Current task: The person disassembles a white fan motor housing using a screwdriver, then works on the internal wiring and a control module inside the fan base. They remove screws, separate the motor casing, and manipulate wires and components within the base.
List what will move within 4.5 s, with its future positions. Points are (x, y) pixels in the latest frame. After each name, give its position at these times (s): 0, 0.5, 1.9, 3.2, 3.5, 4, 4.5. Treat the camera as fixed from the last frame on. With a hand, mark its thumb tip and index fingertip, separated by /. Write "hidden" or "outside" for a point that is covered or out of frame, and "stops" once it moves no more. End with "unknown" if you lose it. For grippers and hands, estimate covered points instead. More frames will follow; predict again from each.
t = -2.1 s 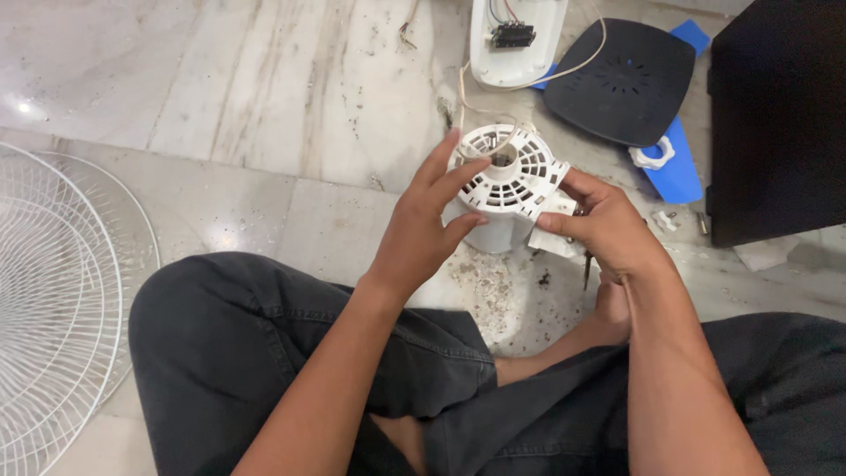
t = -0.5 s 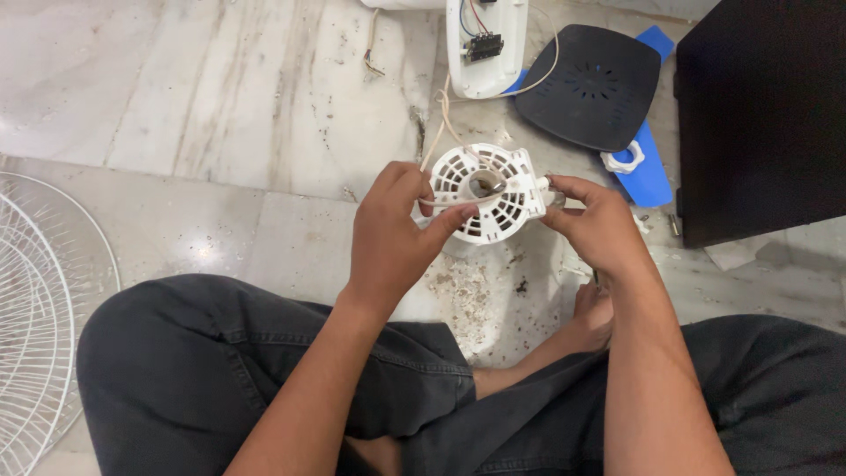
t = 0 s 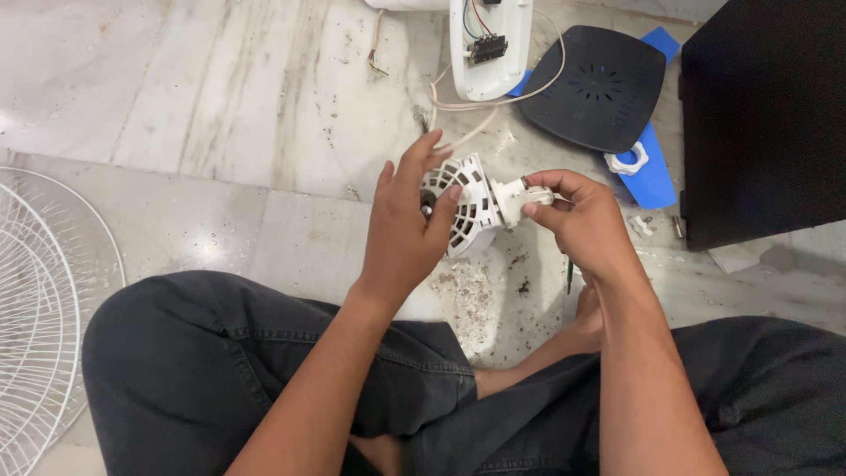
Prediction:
white fan motor housing: (467, 206) (474, 216) (260, 36) (205, 27) stops
white fan base with wiring: (488, 48) (488, 48) (488, 48) (488, 48) outside outside outside
green-handled screwdriver: (570, 274) hidden hidden hidden (575, 184) (492, 151) (501, 137)
left hand: (455, 190)/(436, 132) (468, 206)/(411, 128) outside (440, 71)/(409, 51) (464, 71)/(426, 57) (454, 62)/(462, 39) (440, 70)/(451, 53)
right hand: (520, 210)/(521, 184) (518, 238)/(519, 219) (244, 65)/(283, 32) (526, 109)/(537, 96) (531, 100)/(534, 94) (502, 56)/(481, 73) (488, 59)/(499, 59)

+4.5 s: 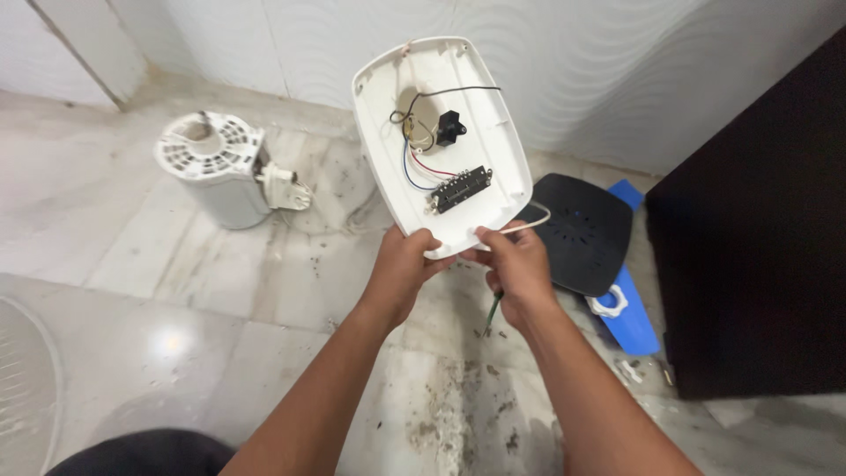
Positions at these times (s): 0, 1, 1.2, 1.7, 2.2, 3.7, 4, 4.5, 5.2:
white fan base with wiring: (443, 148) hidden outside hidden outside hidden hidden hidden hidden
green-handled screwdriver: (493, 309) hidden hidden hidden hidden outside outside outside outside
right hand: (482, 231)/(493, 229) outside outside outside/(461, 432) outside/(401, 471) outside outside outside outside

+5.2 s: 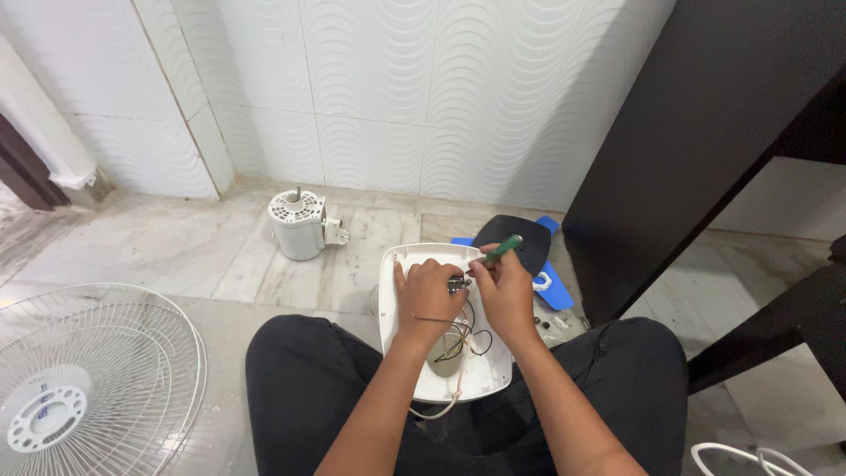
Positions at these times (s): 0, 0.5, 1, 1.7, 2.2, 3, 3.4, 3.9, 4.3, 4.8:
green-handled screwdriver: (497, 253) (506, 246) (498, 247) (492, 245) (491, 245) (488, 246) (486, 250) (488, 249) (483, 252) (480, 256)

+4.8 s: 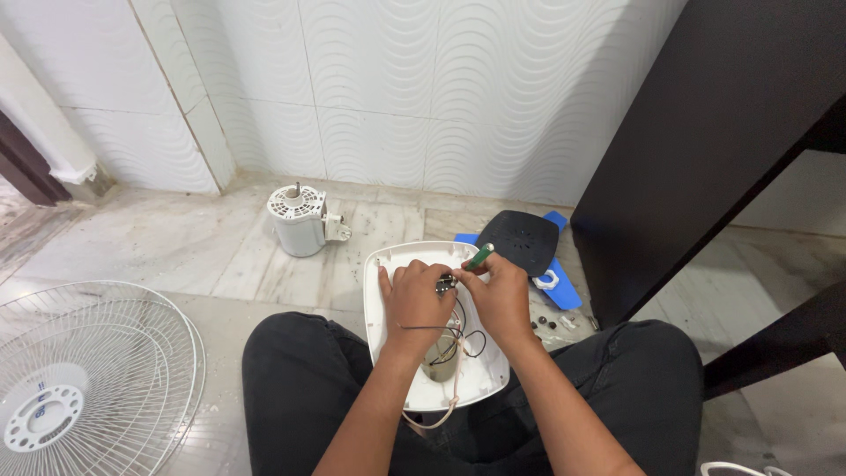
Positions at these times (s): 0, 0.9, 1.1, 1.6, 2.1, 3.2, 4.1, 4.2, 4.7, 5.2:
green-handled screwdriver: (477, 259) (484, 250) (484, 245) (473, 245) (482, 242) (485, 249) (485, 246) (483, 246) (480, 241) (473, 242)
left hand: (454, 292)/(448, 272) (456, 292)/(451, 273) (455, 295)/(451, 275) (458, 296)/(452, 276) (458, 295)/(454, 275) (458, 296)/(452, 275) (447, 276)/(448, 253) (448, 263)/(448, 240) (477, 252)/(478, 235) (473, 250)/(477, 237)
right hand: (457, 272)/(467, 268) (462, 267)/(463, 246) (463, 266)/(464, 238) (462, 271)/(463, 261) (464, 269)/(474, 253) (464, 272)/(474, 261) (466, 270)/(473, 260) (465, 271)/(473, 261) (466, 271)/(468, 258) (478, 257)/(477, 238)

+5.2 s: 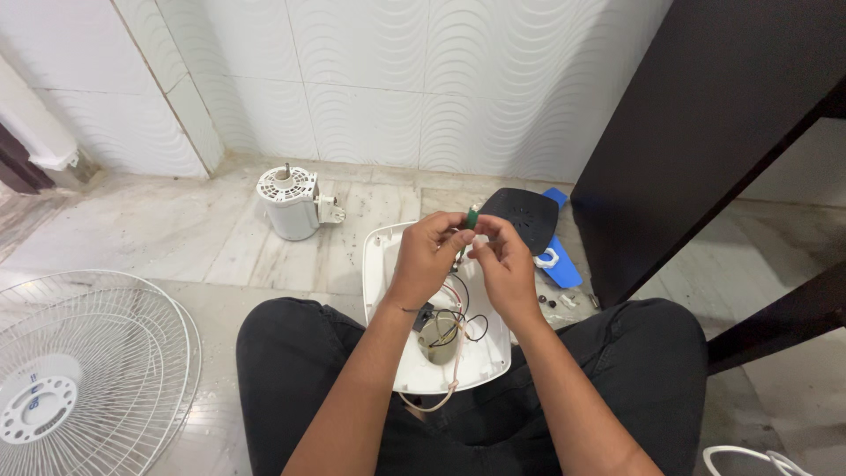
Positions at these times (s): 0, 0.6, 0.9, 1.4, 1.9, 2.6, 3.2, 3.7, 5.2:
left hand: (470, 233)/(473, 220) (470, 234)/(476, 226) (474, 237)/(472, 232) (418, 229)/(435, 227) (430, 237)/(444, 233) (452, 272)/(451, 251) (453, 270)/(453, 251) stops
right hand: (475, 241)/(474, 221) (471, 236)/(470, 216) (467, 237)/(464, 220) (464, 238)/(461, 231) (475, 233)/(504, 193) (466, 240)/(491, 192) (464, 240)/(489, 199) (460, 245)/(486, 203) (476, 242)/(496, 201)

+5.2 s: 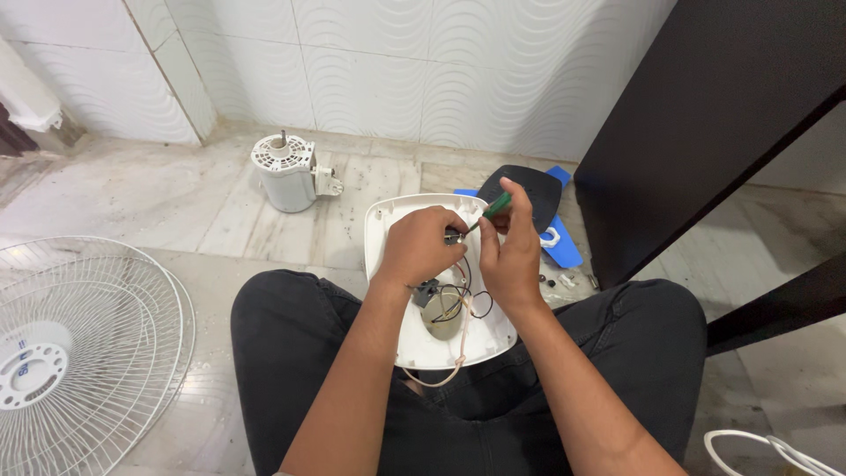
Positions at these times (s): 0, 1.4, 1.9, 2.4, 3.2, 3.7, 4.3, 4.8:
green-handled screwdriver: (490, 210) (490, 211) (491, 213) (494, 210) (490, 210) (497, 216) (465, 214) (467, 224)
left hand: (462, 249)/(464, 232) (463, 238)/(465, 231) (462, 239)/(462, 234) (460, 243)/(465, 231) (468, 237)/(461, 231) (469, 227)/(459, 228) (413, 196)/(407, 189) (268, 215)/(264, 209)
right hand: (482, 221)/(506, 179) (483, 222)/(513, 176) (480, 222)/(506, 181) (487, 220)/(516, 181) (483, 222)/(513, 179) (492, 220)/(520, 202) (471, 219)/(484, 215) (470, 230)/(480, 223)

